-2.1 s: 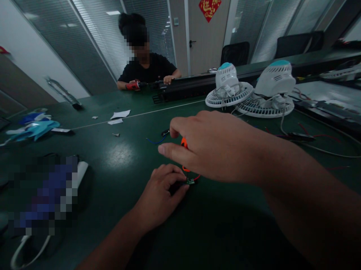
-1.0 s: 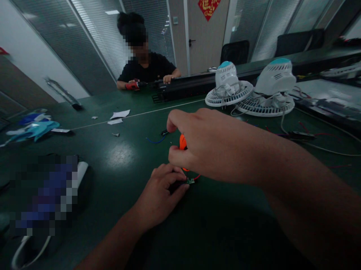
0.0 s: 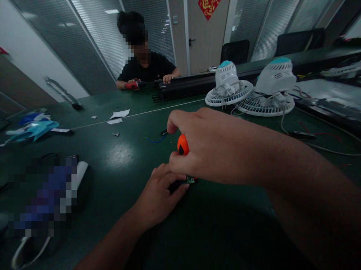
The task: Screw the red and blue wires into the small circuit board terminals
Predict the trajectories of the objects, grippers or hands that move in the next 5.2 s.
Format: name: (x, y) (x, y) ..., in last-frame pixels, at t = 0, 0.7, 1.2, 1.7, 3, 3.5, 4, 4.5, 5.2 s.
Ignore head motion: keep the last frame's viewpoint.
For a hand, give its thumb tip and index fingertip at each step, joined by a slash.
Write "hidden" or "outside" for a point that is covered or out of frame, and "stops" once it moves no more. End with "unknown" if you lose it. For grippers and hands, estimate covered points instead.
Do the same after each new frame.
right hand: (135, 153)/(134, 135) (122, 151)/(139, 147) (136, 146)/(137, 143) (138, 149)/(134, 138) (136, 146)/(130, 134) (115, 156)/(133, 144) (113, 145)/(135, 148) (119, 145)/(137, 150) (136, 143)/(133, 138)

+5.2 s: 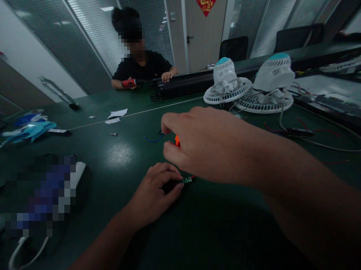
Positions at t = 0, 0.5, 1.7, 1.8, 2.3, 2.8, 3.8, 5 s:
orange and black screwdriver: (178, 143) (177, 147) (192, 133) (193, 129) (221, 122) (221, 127) (220, 131) (335, 132)
small circuit board with red and blue wires: (187, 180) (186, 179) (179, 162) (177, 159) (172, 146) (172, 128) (171, 128) (180, 133)
left hand: (143, 183)/(146, 180) (142, 183)/(145, 179) (134, 172)/(137, 167) (133, 169)/(136, 165) (127, 154)/(129, 151) (123, 136)/(129, 134) (125, 135)/(128, 127) (133, 177)/(137, 176)
right hand: (132, 141)/(130, 136) (132, 145)/(126, 133) (136, 125)/(139, 126) (138, 119)/(143, 123) (176, 120)/(176, 119) (188, 119)/(182, 122) (185, 122)/(184, 130) (230, 119)/(218, 118)

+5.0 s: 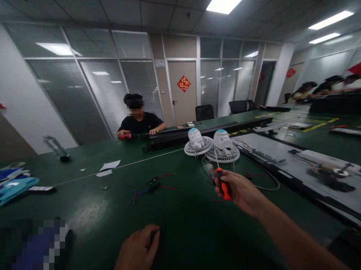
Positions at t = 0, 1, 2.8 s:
orange and black screwdriver: (221, 181) (231, 174) hidden
small circuit board with red and blue wires: hidden (225, 180) (125, 213)
left hand: (118, 231)/(121, 231) (122, 232)/(126, 235) (97, 208)/(99, 233)
right hand: (178, 174)/(175, 172) (196, 185)/(197, 181) unknown

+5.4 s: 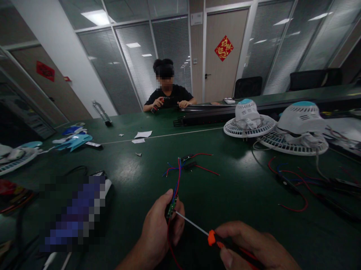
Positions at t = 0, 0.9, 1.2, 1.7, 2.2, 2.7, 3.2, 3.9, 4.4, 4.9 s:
orange and black screwdriver: hidden hidden (227, 238) (231, 240) (234, 242) (237, 243) (235, 221) (232, 230) stops
small circuit board with red and blue wires: (171, 208) (174, 214) (178, 219) (182, 220) (183, 221) (185, 221) (183, 212) stops
left hand: (136, 187)/(136, 217) (135, 190)/(141, 225) (139, 191)/(145, 224) (143, 194)/(146, 221) (146, 190)/(147, 219) (148, 188)/(147, 216) (143, 183)/(145, 214) (143, 186)/(145, 214) stops

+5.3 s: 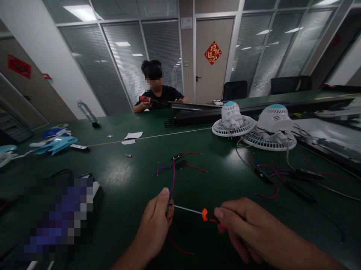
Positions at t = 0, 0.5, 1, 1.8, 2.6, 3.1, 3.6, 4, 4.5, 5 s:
orange and black screwdriver: (210, 218) (209, 214) (211, 212) (210, 209) stops
right hand: (175, 209)/(183, 236) (173, 211)/(183, 234) (178, 199)/(170, 198) (176, 200)/(174, 184) (175, 201)/(174, 183) (176, 202)/(173, 185) (177, 201)/(170, 193) (178, 203)/(170, 193) (177, 203)/(169, 193) (176, 204)/(171, 195)

